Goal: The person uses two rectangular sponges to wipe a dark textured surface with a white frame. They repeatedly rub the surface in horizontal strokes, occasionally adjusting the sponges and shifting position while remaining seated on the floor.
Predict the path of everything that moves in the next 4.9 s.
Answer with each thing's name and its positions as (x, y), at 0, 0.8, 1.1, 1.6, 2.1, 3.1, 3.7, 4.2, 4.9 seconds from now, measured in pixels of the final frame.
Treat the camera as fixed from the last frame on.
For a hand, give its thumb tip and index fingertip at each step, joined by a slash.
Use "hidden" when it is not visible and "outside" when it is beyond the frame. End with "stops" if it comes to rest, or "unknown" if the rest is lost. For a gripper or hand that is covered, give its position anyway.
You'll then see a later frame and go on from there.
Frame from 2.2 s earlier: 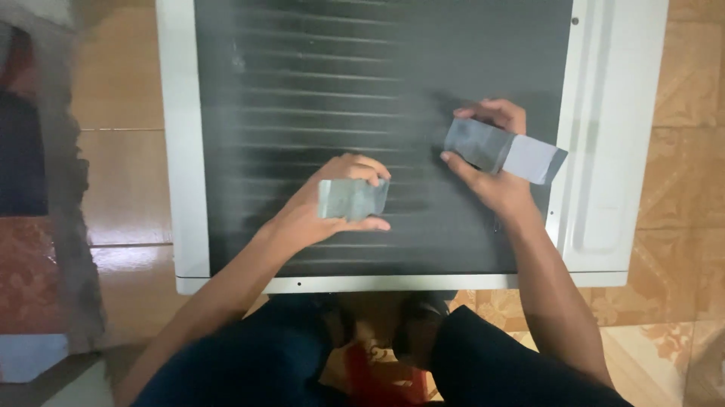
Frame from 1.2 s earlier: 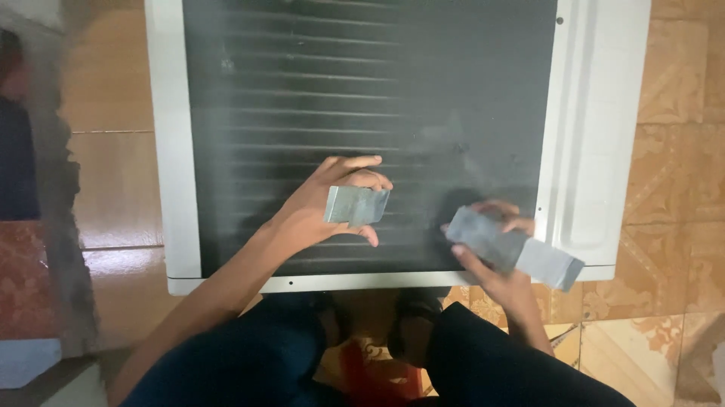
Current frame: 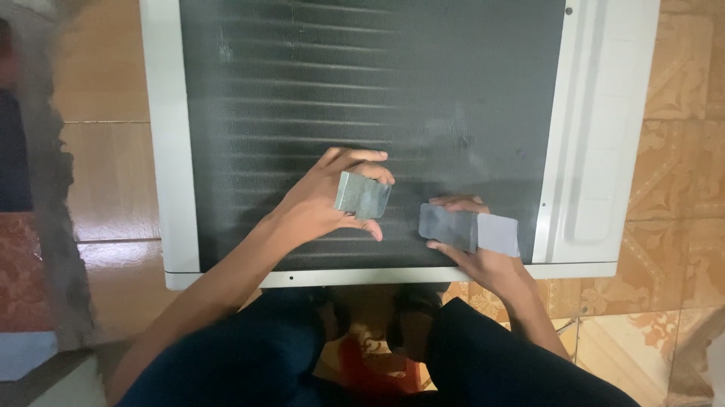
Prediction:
two-tone grey bent metal plate: (470, 230) (458, 233) (455, 227) (443, 225) (478, 224) (468, 231) (451, 213) (444, 211) (545, 248)
right hand: (430, 245)/(446, 206) (424, 243)/(438, 205) (424, 240)/(438, 204) (423, 237)/(430, 197) (439, 215)/(462, 194) (426, 237)/(447, 204) (420, 230)/(432, 189) (421, 229)/(429, 188) (470, 254)/(509, 221)

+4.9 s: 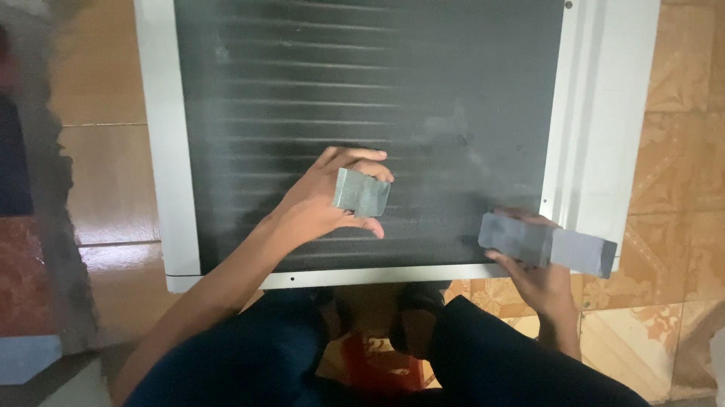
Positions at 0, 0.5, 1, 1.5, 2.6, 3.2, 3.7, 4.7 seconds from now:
two-tone grey bent metal plate: (547, 244) (535, 245) (535, 240) (532, 238) (534, 230) (539, 227) (547, 229) (536, 230)
right hand: (471, 252)/(510, 217) (477, 255)/(504, 222) (479, 253)/(504, 216) (475, 249)/(499, 212) (482, 246)/(498, 212) (490, 244)/(498, 215) (499, 236)/(502, 212) (492, 233)/(498, 209)

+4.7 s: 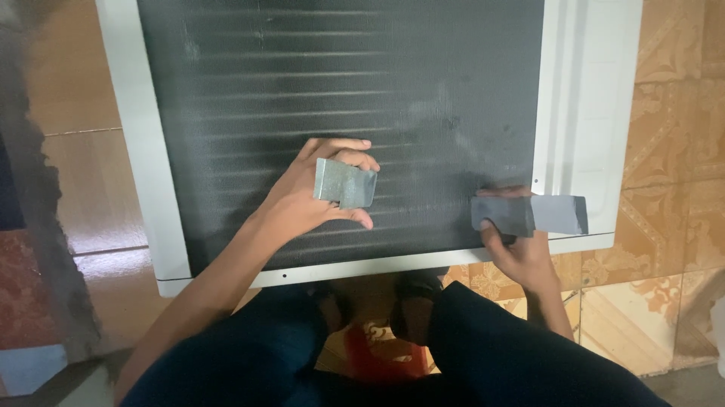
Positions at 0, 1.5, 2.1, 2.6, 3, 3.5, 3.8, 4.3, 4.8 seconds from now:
two-tone grey bent metal plate: (529, 215) (520, 220) (514, 219) (516, 205) (516, 184) (513, 120) (538, 79) (562, 216) (540, 219)
right hand: (485, 220)/(490, 195) (471, 225)/(490, 201) (465, 231)/(494, 199) (463, 221)/(493, 185) (459, 202)/(489, 162) (456, 156)/(487, 101) (467, 106)/(516, 60) (500, 244)/(532, 199) (477, 241)/(509, 202)

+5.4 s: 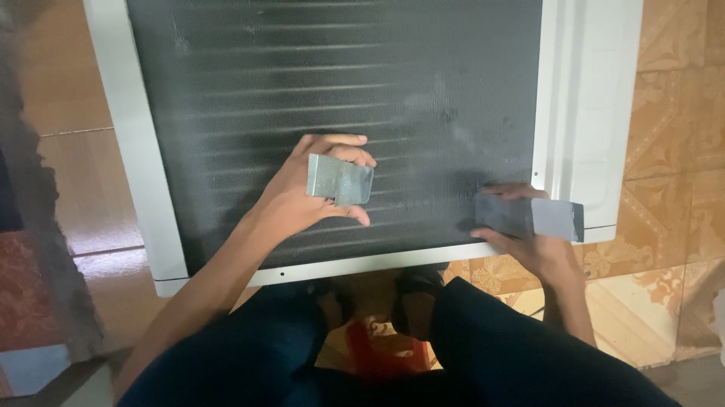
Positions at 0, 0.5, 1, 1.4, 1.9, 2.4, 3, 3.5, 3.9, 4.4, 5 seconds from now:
two-tone grey bent metal plate: (529, 216) (523, 202) (521, 179) (526, 169) (526, 104) (655, 73) (545, 226) (539, 221) (559, 227) (560, 226) (545, 221)
right hand: (474, 236)/(503, 197) (471, 219)/(498, 186) (474, 203)/(499, 164) (473, 187)/(501, 151) (469, 140)/(501, 90) (566, 73)/(619, 31) (503, 210)/(520, 209) (567, 218)/(553, 206) (601, 221)/(577, 217) (596, 210)/(579, 213) (570, 207)/(554, 208)

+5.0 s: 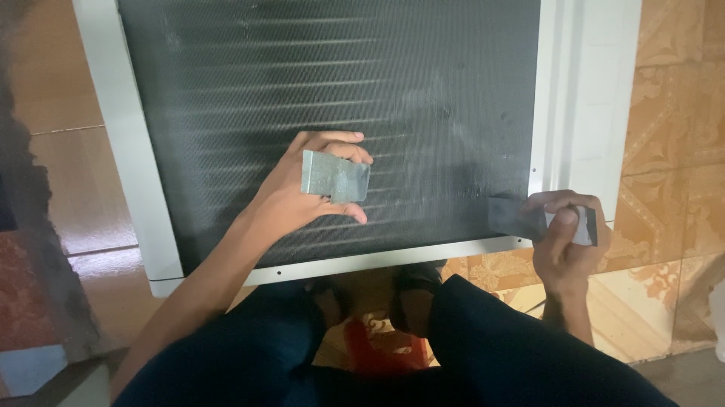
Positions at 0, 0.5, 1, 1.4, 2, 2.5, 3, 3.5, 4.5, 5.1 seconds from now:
two-tone grey bent metal plate: (543, 219) (541, 217) (532, 208) (540, 213) (557, 215) (548, 214) (547, 213) (545, 211) (557, 202) (554, 198)
right hand: (568, 205)/(552, 206) (569, 202)/(552, 203) (550, 207)/(536, 206) (566, 211)/(558, 209) (595, 214)/(579, 207) (579, 208)/(567, 201) (580, 208)/(566, 201) (577, 204)/(566, 200) (597, 198)/(583, 193) (588, 192)/(579, 185)

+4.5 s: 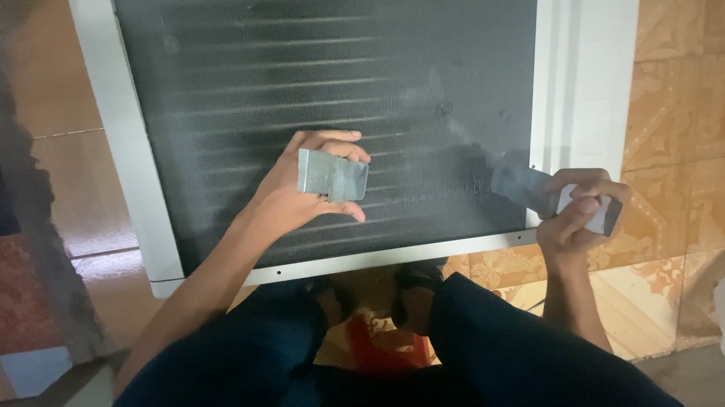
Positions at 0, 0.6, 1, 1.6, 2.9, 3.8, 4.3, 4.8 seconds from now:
shiny greenish bent metal plate: (332, 174) (333, 174) (333, 173) (333, 174) (325, 166) (119, 217) (339, 233) (348, 133)
two-tone grey bent metal plate: (556, 198) (553, 194) (545, 198) (544, 192) (539, 222) (554, 218) (564, 215) (480, 172)
left hand: (363, 225)/(360, 171) (363, 225)/(362, 168) (363, 226)/(360, 167) (364, 225)/(362, 166) (366, 214)/(349, 158) (194, 216)/(152, 192) (411, 280)/(396, 250) (374, 157)/(352, 123)
right hand: (596, 193)/(582, 188) (587, 187)/(578, 181) (574, 191)/(565, 187) (575, 188)/(562, 185) (557, 208)/(536, 210) unknown

